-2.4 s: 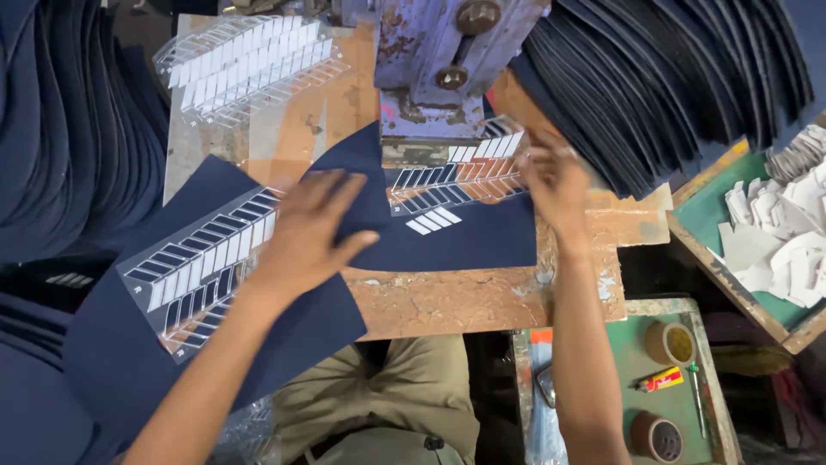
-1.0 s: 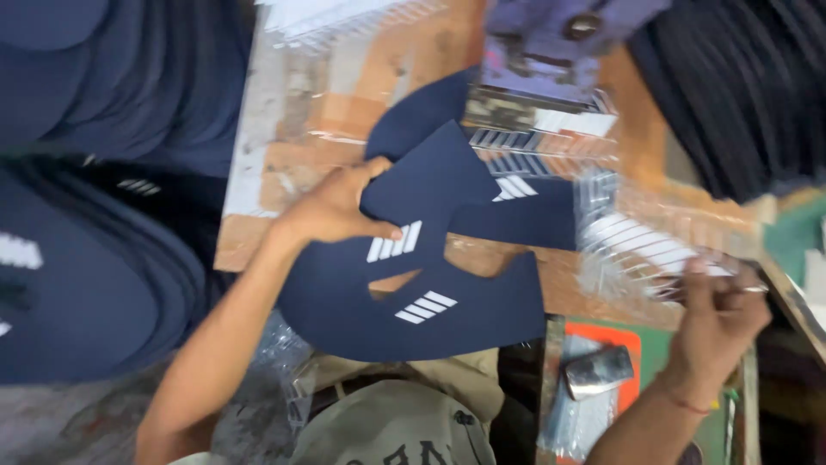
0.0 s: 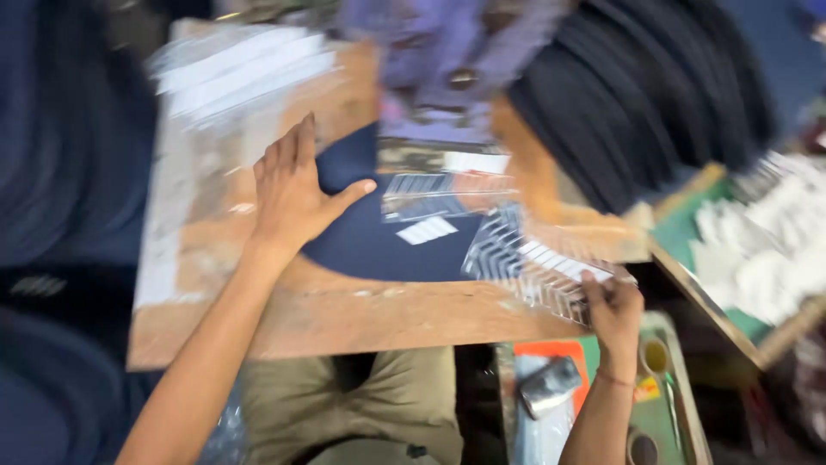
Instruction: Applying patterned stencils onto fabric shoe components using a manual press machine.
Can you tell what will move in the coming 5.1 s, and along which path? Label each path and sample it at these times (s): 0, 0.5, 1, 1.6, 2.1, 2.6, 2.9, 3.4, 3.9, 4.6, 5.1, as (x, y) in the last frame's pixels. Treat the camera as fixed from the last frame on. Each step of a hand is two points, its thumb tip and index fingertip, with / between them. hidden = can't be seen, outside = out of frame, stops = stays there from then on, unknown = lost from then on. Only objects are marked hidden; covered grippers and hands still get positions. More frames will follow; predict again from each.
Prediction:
navy fabric shoe upper: (394, 213) (393, 232) (215, 306) (206, 302) (206, 302) (206, 302) (206, 302) (206, 302) (206, 302) (206, 302) (208, 330)
navy fabric shoe upper: hidden hidden hidden (437, 264) (427, 214) (420, 217) (421, 214) (421, 214) (421, 214) (421, 214) (411, 216)
clear stencil sheet with white stripes: (549, 265) (579, 281) (579, 281) (579, 281) (579, 281) (621, 281) (515, 230) (415, 177) (411, 178) (414, 178) (402, 168)
clear stencil sheet with white stripes: (445, 185) (430, 194) (251, 261) (219, 266) (219, 266) (219, 266) (219, 266) (219, 266) (219, 266) (219, 266) (214, 288)
left hand: (365, 189)/(301, 116) (376, 201)/(338, 142) (235, 278)/(178, 206) (407, 260)/(370, 182) (405, 198)/(360, 135) (385, 239)/(366, 179) (383, 231)/(370, 180) (391, 235)/(344, 159) (388, 225)/(361, 168) (387, 226)/(362, 172) (171, 296)/(121, 281)
right hand: (589, 280)/(593, 300) (755, 66)/outside unknown

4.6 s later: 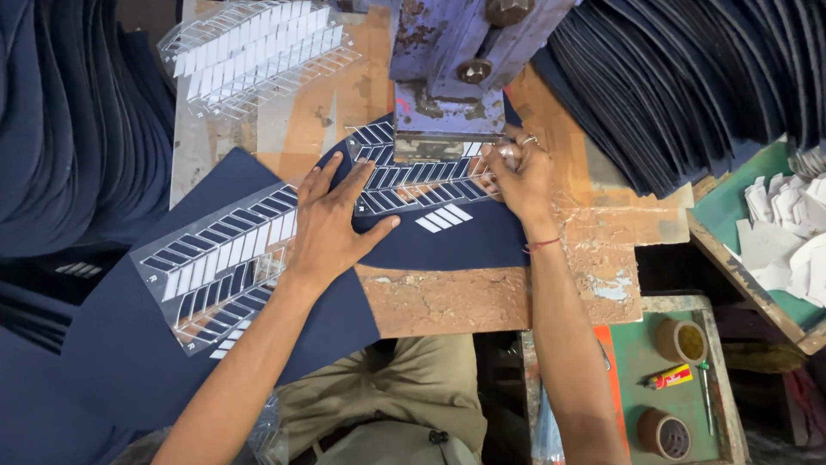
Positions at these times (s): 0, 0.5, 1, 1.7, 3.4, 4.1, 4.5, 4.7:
navy fabric shoe upper: (206, 307) (219, 326) (351, 298) (277, 304) hidden hidden hidden hidden
navy fabric shoe upper: (429, 207) (423, 206) (427, 178) (427, 178) (224, 300) (444, 231) (448, 200) (449, 205)
clear stencil sheet with white stripes: (423, 169) (409, 160) (409, 160) (409, 160) (218, 274) (201, 275) stops
clear stencil sheet with white stripes: (222, 264) (225, 283) (391, 256) (542, 196) (611, 270) (611, 270) (611, 270) (600, 278)
left hand: (394, 221)/(368, 165) (183, 293)/(135, 278) (331, 218)/(336, 225) (256, 312)/(236, 269) (227, 276)/(155, 213) (425, 219)/(391, 135) (433, 180)/(391, 108) (426, 188)/(392, 125)
right hand: (486, 148)/(495, 128) (541, 252)/(551, 241) (436, 240)/(455, 202) (588, 229)/(593, 235) unknown

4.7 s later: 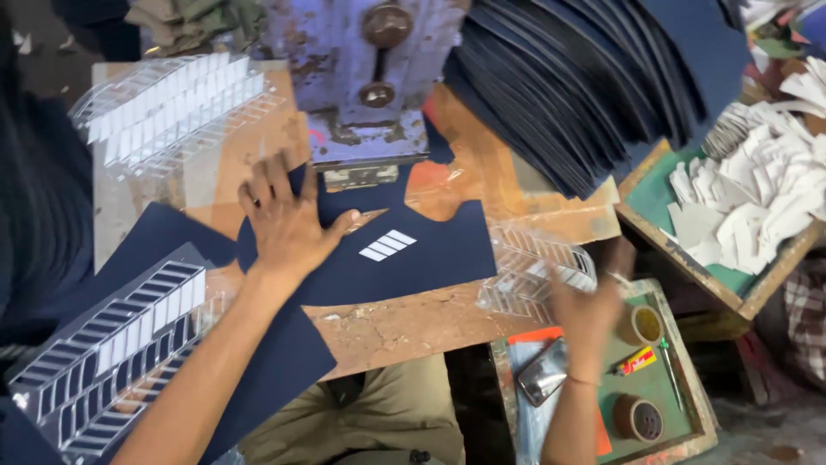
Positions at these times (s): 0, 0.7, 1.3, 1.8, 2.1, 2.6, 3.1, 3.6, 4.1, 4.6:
navy fabric shoe upper: (368, 232) (352, 225) stops
navy fabric shoe upper: (148, 349) (148, 349) (148, 349) (148, 349) (148, 349) (148, 349) (287, 344) (310, 328) (255, 340) outside
clear stencil sheet with white stripes: (114, 349) (114, 349) (114, 349) (114, 349) (114, 349) (114, 349) (278, 366) (266, 349) (522, 220) (493, 212)
clear stencil sheet with white stripes: (536, 274) (326, 234) (356, 190) (355, 191) (357, 190) (350, 181) stops
left hand: (354, 217)/(308, 162) (339, 255)/(310, 200) (309, 231)/(293, 185) (297, 223)/(291, 183) (300, 222)/(293, 183) (243, 265)/(210, 210) (240, 361)/(228, 317) (293, 249)/(293, 257) (261, 340)/(241, 286) outside
right hand: (540, 270)/(559, 252) (416, 224)/(407, 223) (421, 169)/(431, 150) (417, 165)/(428, 141) (418, 163)/(427, 142) (444, 196)/(452, 171) (383, 331)/(408, 235) (338, 414)/(309, 413) (580, 206)/(584, 196) (554, 201)/(554, 188)

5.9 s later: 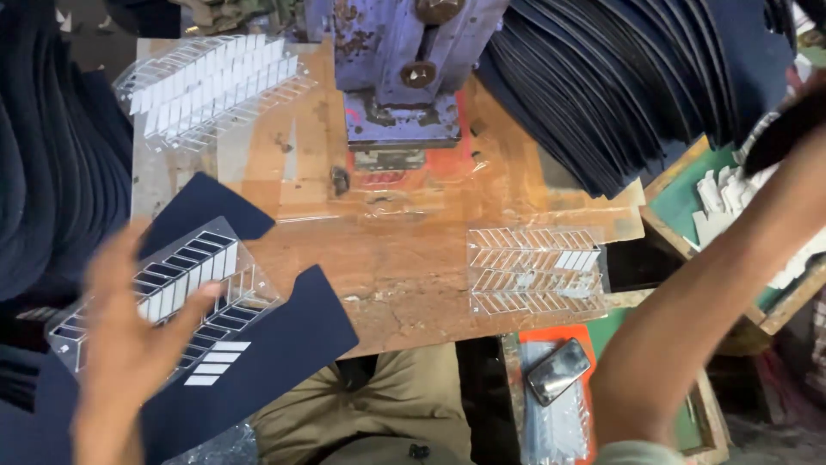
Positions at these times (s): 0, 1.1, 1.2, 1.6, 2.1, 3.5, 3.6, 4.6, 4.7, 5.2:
navy fabric shoe upper: (787, 136) (393, 220) (396, 218) (391, 218) (388, 223) (388, 210) stops
navy fabric shoe upper: (194, 336) (187, 318) (187, 318) (187, 318) (187, 318) (187, 318) (187, 318) (187, 318) (187, 318) (284, 350)
clear stencil sheet with white stripes: (537, 271) (537, 271) (537, 271) (537, 271) (537, 280) (350, 183) (351, 181) (346, 183) (338, 180) (338, 180)
clear stencil sheet with white stripes: (168, 300) (153, 314) (153, 314) (153, 314) (153, 314) (153, 314) (153, 314) (153, 314) (153, 314) (264, 373)
left hand: (218, 292)/(142, 230) (387, 202)/(329, 143) (384, 196)/(327, 131) (384, 198)/(328, 139) (377, 220)/(343, 173) (367, 240)/(343, 192) (367, 240)/(348, 194) (357, 250)/(340, 193) (313, 265)/(291, 205) (233, 375)/(218, 304)
right hand: (819, 151)/(819, 114) (440, 191)/(455, 152) (444, 192)/(457, 152) (452, 184)/(469, 149) (513, 233)/(550, 202) (424, 180)/(424, 163) (426, 175)/(427, 158) (426, 184)/(431, 164) (436, 213)/(440, 189) (388, 363)/(413, 261)

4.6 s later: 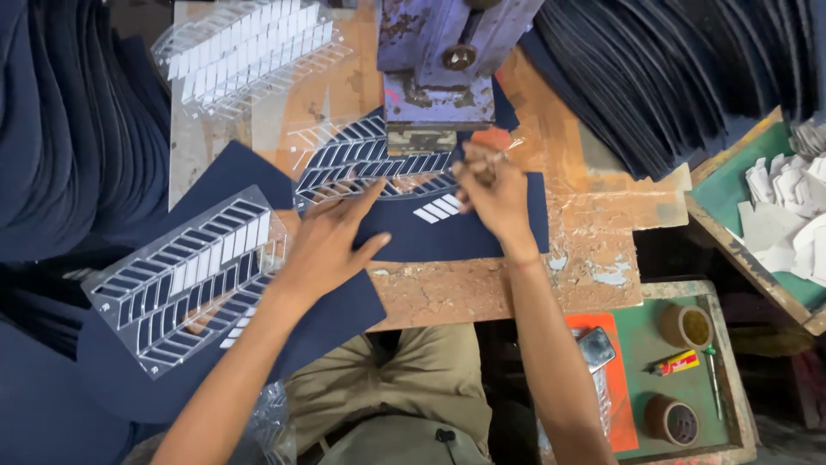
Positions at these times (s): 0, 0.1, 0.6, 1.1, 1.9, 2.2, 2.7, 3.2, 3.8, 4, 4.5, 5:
navy fabric shoe upper: (419, 196) (419, 196) (419, 196) (419, 196) (419, 196) (419, 196) (430, 192) (230, 292) (228, 281) stops
navy fabric shoe upper: hidden hidden hidden hidden hidden hidden hidden hidden (449, 251) (438, 188) (445, 188) (426, 185)
navy fabric shoe upper: (217, 291) (217, 291) (310, 324) (375, 278) outside (9, 388) stops
clear stencil sheet with white stripes: (377, 163) (369, 159) (369, 159) (369, 159) (369, 159) (369, 159) (393, 170) (174, 291) (174, 298) stops
clear stencil sheet with white stripes: (187, 278) (187, 278) (291, 345) (304, 367) (539, 193) (543, 220) (598, 264) (598, 264) (598, 264) (598, 264) (598, 264) (552, 262)
left hand: (385, 231)/(372, 172) (342, 243)/(323, 181) (260, 344)/(248, 274) (347, 205)/(342, 223) outside (203, 226)/(86, 184) (420, 169)/(387, 104) (222, 282)/(154, 212) (419, 245)/(379, 165) (409, 176)/(365, 108) (413, 184)/(380, 130) (405, 239)/(387, 180)
right hand: (458, 168)/(464, 148) (467, 199)/(472, 174) (412, 346)/(445, 245) (373, 419)/(361, 405) (606, 198)/(602, 198) (607, 223)/(607, 233) (797, 163)/outside unknown

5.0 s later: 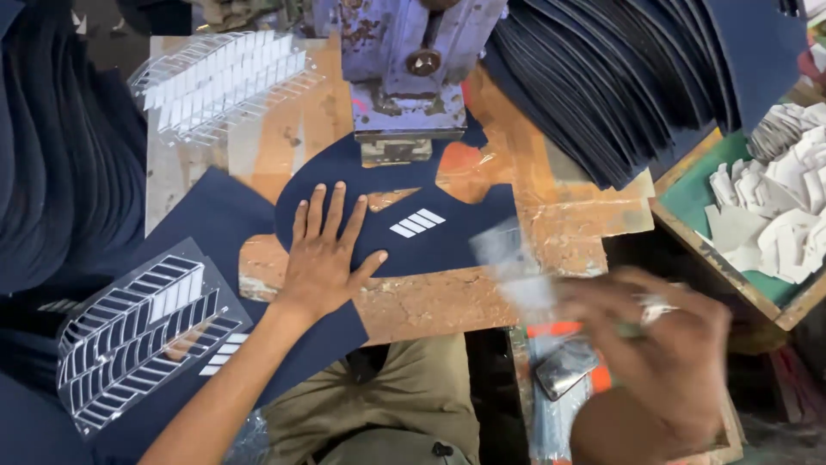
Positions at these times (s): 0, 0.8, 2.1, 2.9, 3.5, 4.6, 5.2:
navy fabric shoe upper: (200, 316) (200, 316) (200, 316) (323, 292) (329, 300) outside outside
clear stencil sheet with white stripes: (148, 336) (148, 336) (148, 336) (272, 306) (253, 428) hidden hidden
clear stencil sheet with white stripes: (516, 269) (353, 183) (341, 173) stops
left hand: (383, 256)/(360, 198) (384, 258)/(357, 200) (339, 266)/(319, 196) (298, 260)/(280, 208) (298, 237)/(310, 240) (10, 375)/outside (180, 98)/(120, 51)
right hand: (589, 291)/(582, 276) (425, 174)/(431, 159) (441, 195)/(445, 176) (346, 254)/(337, 218) (329, 461)/(329, 447) (478, 240)/(482, 235) (492, 246)/(496, 240)

